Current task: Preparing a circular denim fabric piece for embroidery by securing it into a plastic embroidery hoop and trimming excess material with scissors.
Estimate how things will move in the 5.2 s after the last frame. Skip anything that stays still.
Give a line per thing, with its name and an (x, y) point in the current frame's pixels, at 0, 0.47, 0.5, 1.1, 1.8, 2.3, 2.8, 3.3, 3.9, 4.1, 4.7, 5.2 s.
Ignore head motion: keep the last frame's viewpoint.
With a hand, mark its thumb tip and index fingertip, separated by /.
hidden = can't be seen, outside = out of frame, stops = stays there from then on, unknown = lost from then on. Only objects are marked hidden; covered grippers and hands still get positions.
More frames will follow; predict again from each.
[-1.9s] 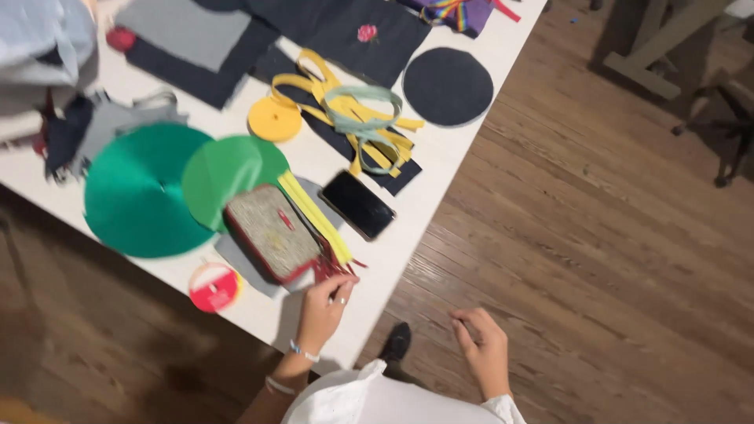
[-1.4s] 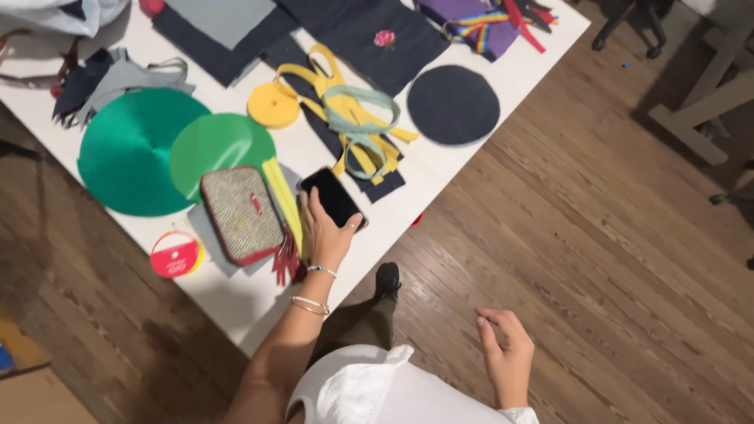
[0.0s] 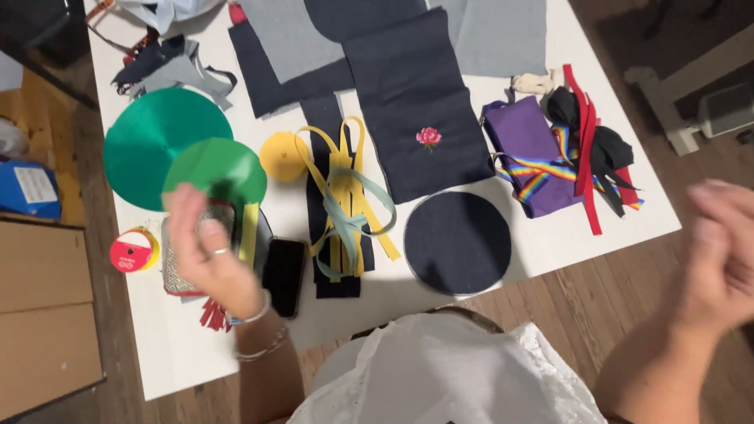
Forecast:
dark denim circle: (457, 243) (450, 246) (449, 246) (454, 234) (453, 237) (455, 229) (456, 225) (458, 224) (459, 237) (468, 236) (472, 223) (472, 221)
pale green zipper: (351, 218) (351, 218) (351, 218) (351, 218) (351, 218) (351, 218) (351, 218) (351, 218) (351, 218) (351, 218) (357, 237) (362, 241)
left hand: (207, 219)/(201, 195) (421, 251)/(415, 231) (420, 252)/(415, 232) (422, 212)/(417, 187) (410, 202)/(415, 195) (398, 196)/(406, 190) (403, 206)/(402, 186) (402, 205)/(409, 199) (406, 229)/(411, 207) (405, 260)/(415, 244) (376, 285)/(382, 263) (370, 297)/(374, 269)
right hand: (707, 218)/(695, 197) (474, 237)/(494, 202) (473, 234)/(493, 200) (496, 201)/(499, 202) (500, 218)/(507, 220) (503, 218)/(509, 221) (505, 218)/(513, 221) (511, 217)/(517, 221) (499, 239)/(498, 234) (517, 252)/(511, 235) (506, 223)/(506, 224) (506, 222)/(508, 223)

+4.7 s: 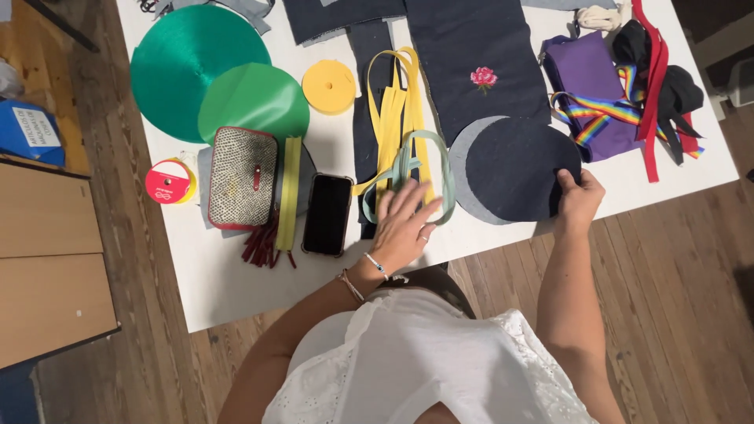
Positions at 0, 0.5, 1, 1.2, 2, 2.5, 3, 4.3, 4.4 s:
pale green zipper: (412, 174) (412, 182) (411, 182) (411, 182) (413, 182) (415, 182) (414, 182) (429, 186) (430, 185)
left hand: (433, 223)/(441, 200) (423, 237)/(426, 209) (421, 236)/(425, 210) (420, 236)/(424, 210) (421, 236)/(425, 211) (421, 236)/(425, 210) (420, 235)/(426, 210) (419, 179)/(398, 148) (419, 178)/(398, 148)
right hand: (562, 168)/(561, 169) (561, 167)/(563, 168) (560, 167)/(561, 169) (560, 166)/(561, 168) (558, 168)/(560, 171) (560, 169)/(561, 170) (559, 169)/(560, 169) (562, 168)/(562, 164) (567, 168)/(571, 154)

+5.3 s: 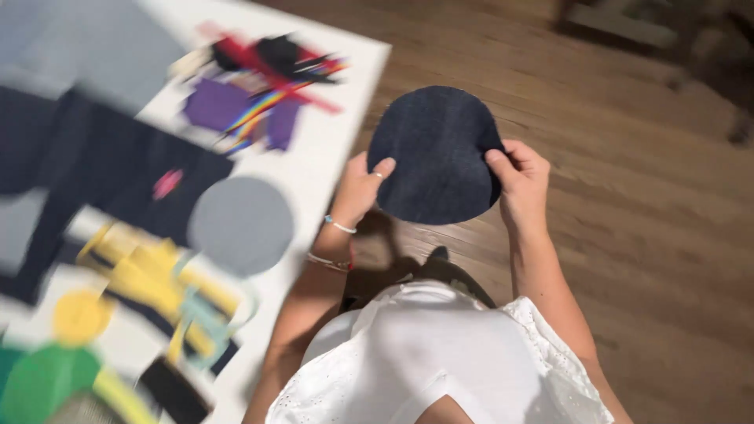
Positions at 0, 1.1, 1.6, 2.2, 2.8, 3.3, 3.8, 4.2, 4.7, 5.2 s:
dark denim circle: (436, 154) outside outside outside outside outside outside outside outside outside
left hand: (394, 155)/(391, 161) outside outside outside outside outside outside outside outside outside
right hand: (490, 150)/(490, 147) outside outside outside outside outside outside outside outside outside

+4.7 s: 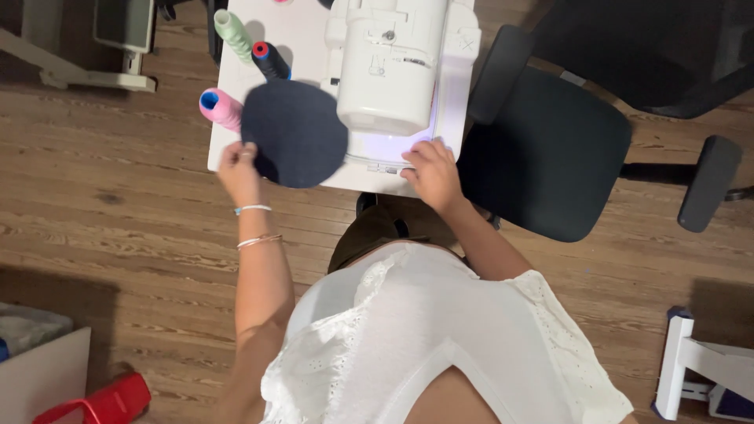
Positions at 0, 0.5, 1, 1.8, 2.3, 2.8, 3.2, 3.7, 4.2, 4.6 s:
dark denim circle: (295, 133) (293, 188) (384, 217) (408, 243) (421, 241) (439, 196) (368, 176) (406, 186) (437, 196) (431, 204)
inner plastic embroidery hoop ring: (389, 139) (389, 139) (389, 139) (389, 139) (389, 139) (389, 139) (394, 109) (414, 122) (448, 115) (430, 118)
outer embroidery hoop with clamp: (389, 141) (389, 141) (389, 141) (389, 141) (389, 141) (403, 109) (407, 106) (431, 117) (470, 112) (470, 112)
left hand: (252, 145)/(248, 145) (313, 187)/(321, 179) (379, 194)/(379, 201) (415, 252)/(412, 246) (442, 237)/(434, 235) (444, 168)/(429, 174) (388, 154)/(376, 171) (427, 171)/(410, 179) (449, 196)/(439, 197) (444, 206)/(439, 203)
right hand: (402, 170)/(405, 157) (400, 168)/(402, 159) (460, 76)/(461, 63) outside (371, 13)/(365, 3) (402, 59)/(374, 39) (423, 60)/(397, 45) (440, 72)/(404, 65) (475, 71)/(440, 55) (479, 119)/(469, 114)

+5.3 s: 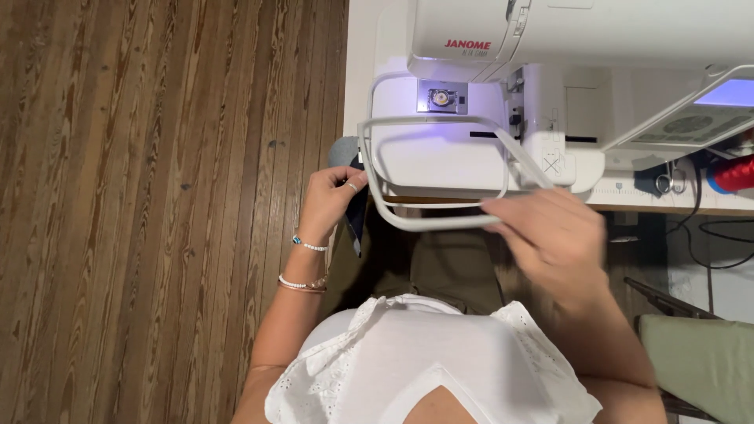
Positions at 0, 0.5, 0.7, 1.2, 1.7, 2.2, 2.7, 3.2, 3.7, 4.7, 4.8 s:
dark denim circle: (352, 194) (318, 185) (414, 218) (441, 159) (446, 135) (435, 135) (439, 122) stops
inner plastic embroidery hoop ring: (454, 173) (667, 369) (616, 341) (565, 329) (580, 309) (558, 323) (542, 279) (603, 273) (468, 190) (467, 171) (465, 164)
left hand: (365, 175)/(368, 183) (292, 198)/(292, 202) (371, 193)/(385, 190) (414, 123)/(422, 100) (411, 82)/(413, 73) (391, 77)/(394, 84) (407, 57)/(414, 60) (353, 76)/(364, 57) (406, 219)/(427, 218) (383, 135)/(360, 101) (382, 137)/(359, 101)
right hand: (495, 218)/(490, 209) (751, 261)/(701, 282) (525, 263)/(518, 225) (483, 216)/(476, 192) (494, 189)/(479, 171) (481, 193)/(471, 167) (484, 167)/(495, 134) (548, 207)/(551, 211) (544, 197)/(553, 158) (498, 231)/(488, 232) (485, 225)/(478, 225)

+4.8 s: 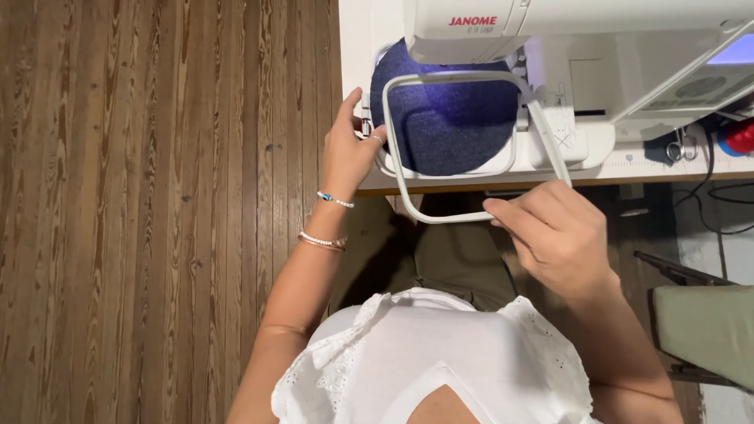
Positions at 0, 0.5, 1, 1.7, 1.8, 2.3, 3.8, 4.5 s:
dark denim circle: (443, 110) (445, 114) (443, 113) (441, 108) (442, 109) (441, 110) (422, 124) (417, 168)
inner plastic embroidery hoop ring: (474, 146) (451, 120) (446, 110) (443, 111) (444, 112) (443, 112) (424, 133) (417, 169)
outer embroidery hoop with clamp: (443, 112) (445, 119) (444, 116) (443, 113) (444, 114) (444, 114) (426, 133) (421, 169)
left hand: (383, 128)/(356, 93) (385, 137)/(359, 100) (382, 141)/(359, 99) (370, 102)/(360, 89) (373, 95)/(367, 88) (374, 92)/(366, 102) (359, 116)/(353, 119) (352, 156)/(350, 148)
right hand: (498, 206)/(490, 208) (457, 171)/(460, 176) (452, 171)/(449, 168) (524, 179)/(520, 169) (508, 182)/(507, 172) (502, 171)/(495, 171) (402, 200)/(409, 144) (474, 192)/(480, 185)

